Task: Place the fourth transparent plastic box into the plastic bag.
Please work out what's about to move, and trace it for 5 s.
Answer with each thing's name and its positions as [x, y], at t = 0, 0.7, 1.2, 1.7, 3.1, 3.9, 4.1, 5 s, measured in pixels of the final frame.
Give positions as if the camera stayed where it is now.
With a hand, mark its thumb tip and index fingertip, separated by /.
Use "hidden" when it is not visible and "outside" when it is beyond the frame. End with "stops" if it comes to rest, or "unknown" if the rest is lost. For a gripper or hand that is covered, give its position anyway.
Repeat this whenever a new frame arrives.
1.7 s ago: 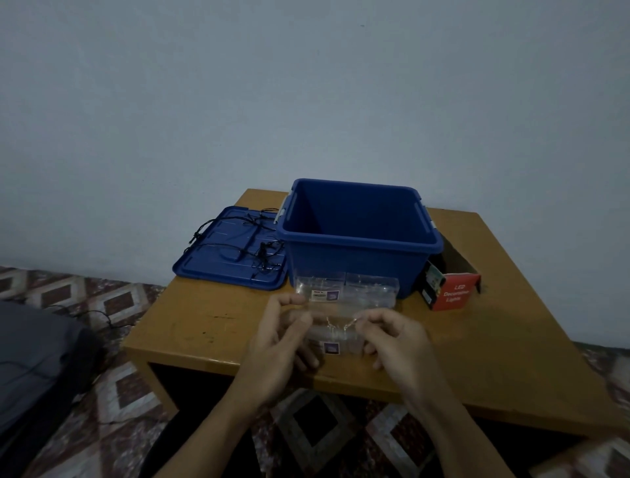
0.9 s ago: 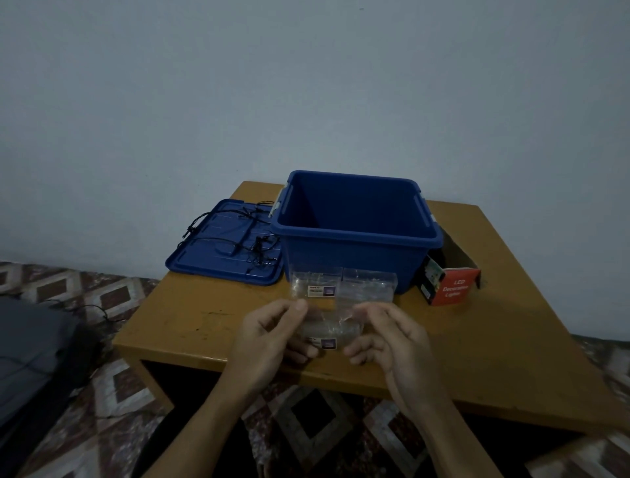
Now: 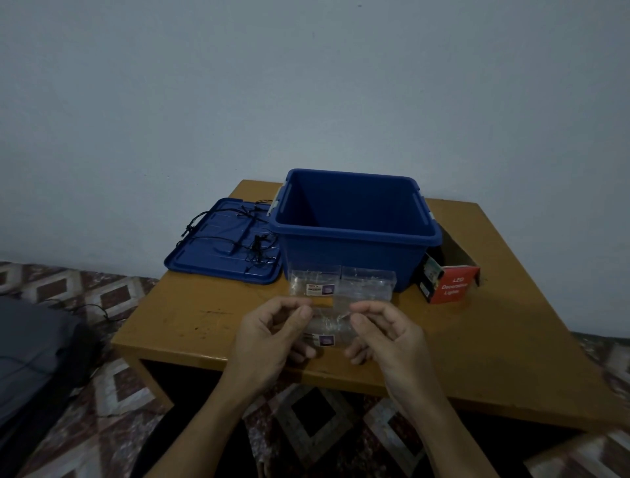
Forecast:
clear plastic bag with transparent box: [329, 327] [331, 329] [329, 328] [310, 318] hidden [312, 298] stops
red cardboard LED lights box: [448, 271] [448, 271] [448, 271] [448, 271] [448, 271] [460, 290] [467, 320] [461, 324]
left hand: [308, 312]/[312, 305] [318, 310]/[323, 314] [303, 307]/[319, 305] [281, 296]/[286, 297] [352, 283]/[363, 287] [468, 282]/[465, 277] [465, 299]/[464, 303] [236, 234]/[246, 236]
right hand: [351, 317]/[350, 311] [348, 317]/[344, 321] [353, 317]/[344, 316] [329, 309]/[330, 320] [399, 312]/[396, 312] [498, 280]/[493, 277] [511, 307]/[509, 312] [298, 258]/[288, 267]

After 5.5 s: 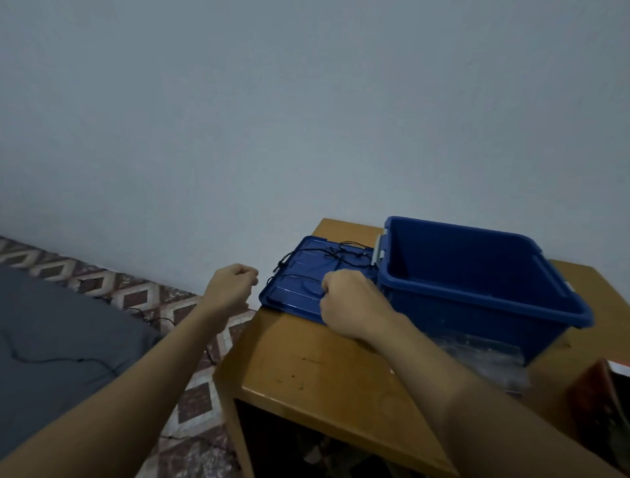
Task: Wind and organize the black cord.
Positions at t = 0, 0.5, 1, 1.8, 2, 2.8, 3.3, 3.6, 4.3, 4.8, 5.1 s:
black cord: [315, 264] [294, 275] [279, 247] [450, 373] [461, 352] [498, 407] [517, 424] [501, 405] [493, 364] [530, 436] [554, 383]
left hand: [249, 277]/[259, 276] [257, 282]/[263, 287] [247, 256]/[257, 275] [465, 382]/[420, 322] [480, 367]/[473, 390] [588, 367]/[562, 434] outside [594, 404]/outside [489, 397]/[543, 432] outside unknown
right hand: [330, 297]/[331, 305] [334, 290]/[329, 291] [319, 265]/[315, 274] [497, 324]/[473, 310] [548, 333]/[506, 312] outside/[606, 460] outside/[629, 340] outside/[613, 346] [628, 247]/[577, 308] [583, 279]/[580, 353] [576, 319]/[593, 377]

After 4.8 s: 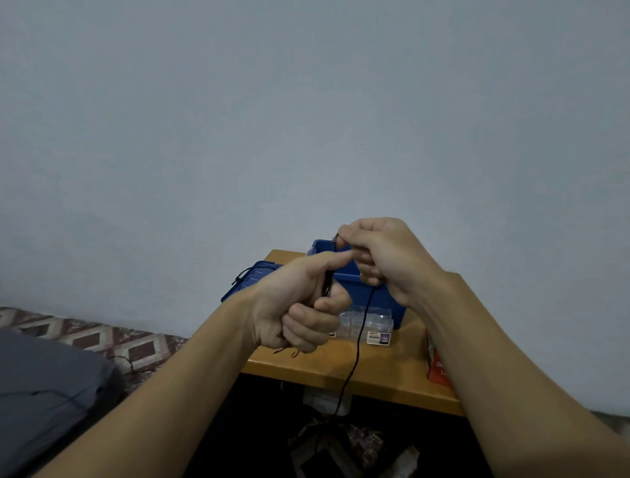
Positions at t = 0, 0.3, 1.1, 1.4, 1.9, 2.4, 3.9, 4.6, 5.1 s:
black cord: [328, 281] [332, 260] [338, 269] [337, 290] [333, 249] [295, 246] [339, 259] [313, 244] [289, 232]
left hand: [357, 259]/[322, 304] [348, 254]/[364, 254] [365, 238]/[337, 282] [361, 264]/[373, 294] [354, 214]/[373, 237] [294, 215]/[315, 209] [368, 254]/[358, 280] [296, 193]/[307, 223] [282, 200]/[319, 209]
right hand: [342, 228]/[339, 250] [346, 245]/[347, 260] [349, 250]/[350, 269] [351, 236]/[345, 255] [330, 277]/[327, 298] [329, 289]/[337, 317] [346, 244]/[341, 272] [328, 290]/[319, 305] [336, 279]/[337, 306]

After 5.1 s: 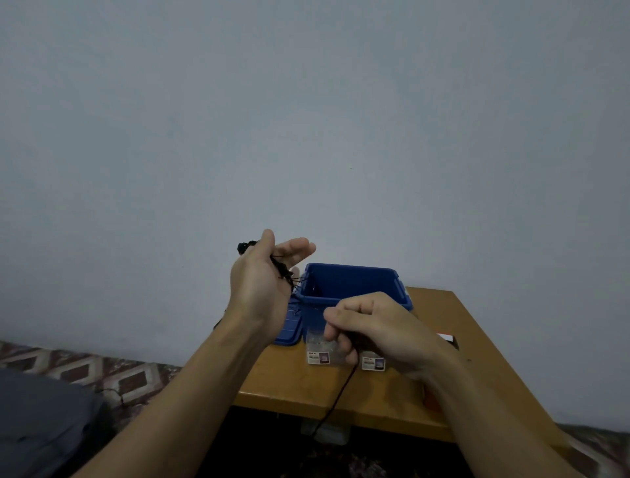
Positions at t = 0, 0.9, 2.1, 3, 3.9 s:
black cord: [277, 265] [318, 288] [292, 267] [315, 296] [318, 277]
left hand: [269, 233]/[306, 242] [323, 250]/[300, 309] [293, 239]/[315, 225] [327, 272]/[336, 310] [316, 232]/[370, 246]
right hand: [324, 310]/[326, 338] [347, 249]/[350, 260] [318, 323]/[330, 355] [343, 257]/[345, 277] [317, 312]/[312, 328]

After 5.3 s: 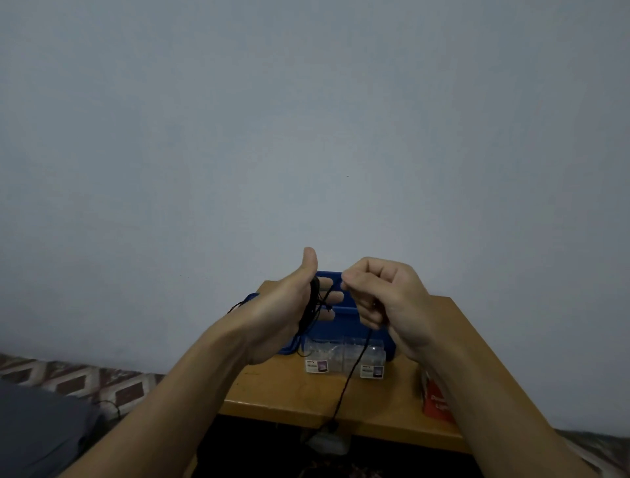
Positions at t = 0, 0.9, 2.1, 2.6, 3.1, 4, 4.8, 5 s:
black cord: [311, 306] [317, 296] [295, 275] [313, 312] [310, 319] [303, 276] [295, 266] [295, 277]
left hand: [312, 248]/[341, 286] [296, 231]/[371, 285] [280, 225]/[312, 247] [318, 253]/[353, 320] [329, 256]/[333, 357] [273, 224]/[340, 245] [280, 222]/[311, 225] [296, 228]/[314, 243]
right hand: [339, 272]/[346, 293] [327, 312]/[319, 326] [337, 300]/[372, 327] [352, 268]/[359, 288] [330, 283]/[322, 304] [314, 325]/[307, 345] [314, 307]/[333, 325] [326, 288]/[347, 310]

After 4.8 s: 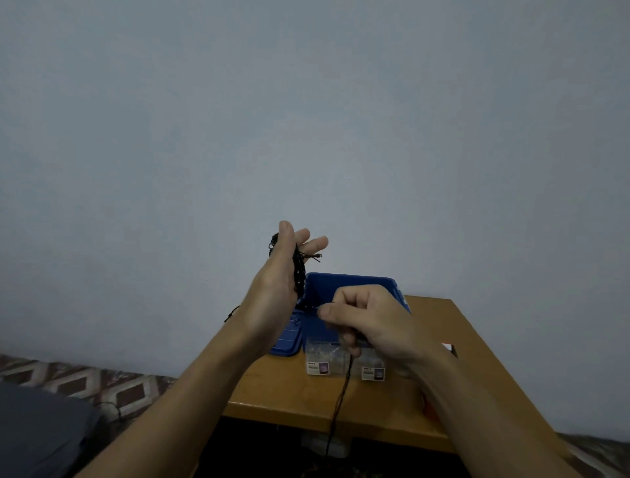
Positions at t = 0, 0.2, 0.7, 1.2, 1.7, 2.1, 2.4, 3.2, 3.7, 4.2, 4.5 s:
black cord: [297, 268] [298, 279] [311, 310] [308, 316] [315, 300] [313, 288] [305, 279] [287, 272] [304, 288] [316, 317] [323, 316]
left hand: [283, 225]/[313, 227] [299, 231]/[316, 245] [321, 259]/[335, 343] [325, 259]/[316, 353] [326, 258]/[366, 299] [320, 305]/[360, 264] [315, 298]/[335, 252] [308, 279]/[310, 255] [326, 278]/[330, 321] [342, 285]/[355, 325] [321, 366]/[364, 333]
right hand: [317, 309]/[335, 327] [328, 290]/[349, 312] [347, 261]/[357, 284] [335, 283]/[340, 302] [329, 303]/[314, 316] [318, 314]/[312, 325] [309, 334]/[304, 349] [323, 303]/[324, 318] [324, 298]/[320, 315] [344, 271]/[377, 291] [352, 265]/[356, 281]

